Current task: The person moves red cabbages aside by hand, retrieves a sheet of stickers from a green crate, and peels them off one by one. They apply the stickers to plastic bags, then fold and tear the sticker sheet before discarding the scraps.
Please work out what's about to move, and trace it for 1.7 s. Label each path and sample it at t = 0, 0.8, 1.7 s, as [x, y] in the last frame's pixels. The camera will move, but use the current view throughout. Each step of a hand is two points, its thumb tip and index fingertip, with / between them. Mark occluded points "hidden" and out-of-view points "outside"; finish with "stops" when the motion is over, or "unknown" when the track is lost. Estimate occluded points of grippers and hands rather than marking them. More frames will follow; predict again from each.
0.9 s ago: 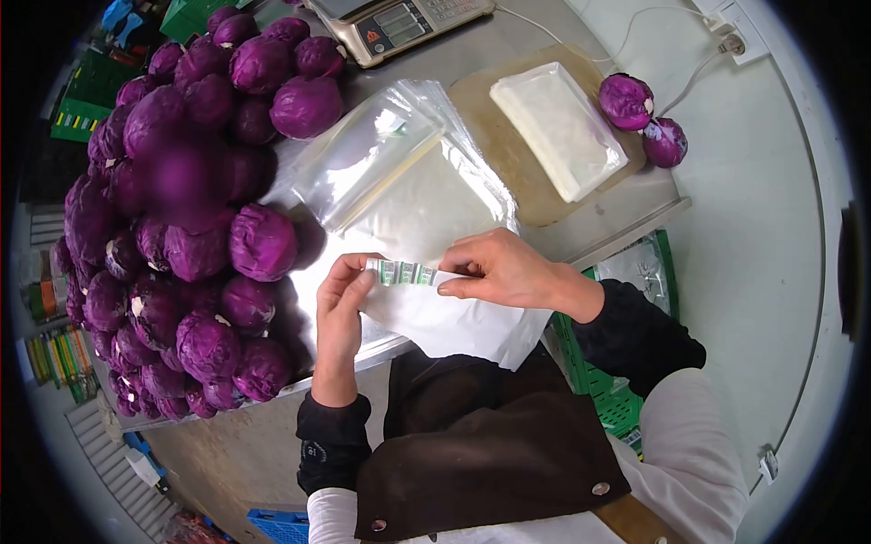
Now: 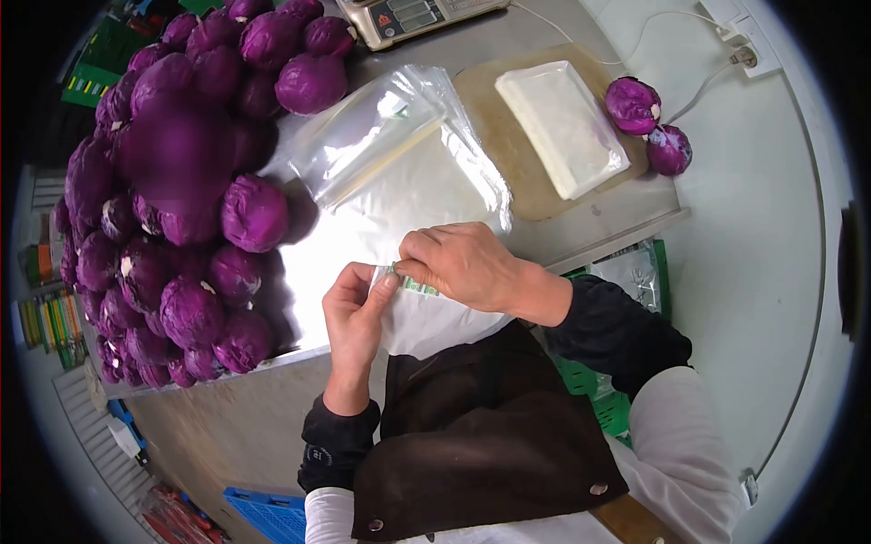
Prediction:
white sticker backing sheet: [433, 318] [333, 401] hidden
green and white stickers: [415, 284] [440, 238] [438, 223]
left hand: [393, 279]/[387, 281] [337, 431]/[331, 427] [339, 354]/[350, 357]
right hand: [402, 272]/[419, 259] [434, 220]/[439, 232] [433, 204]/[437, 214]

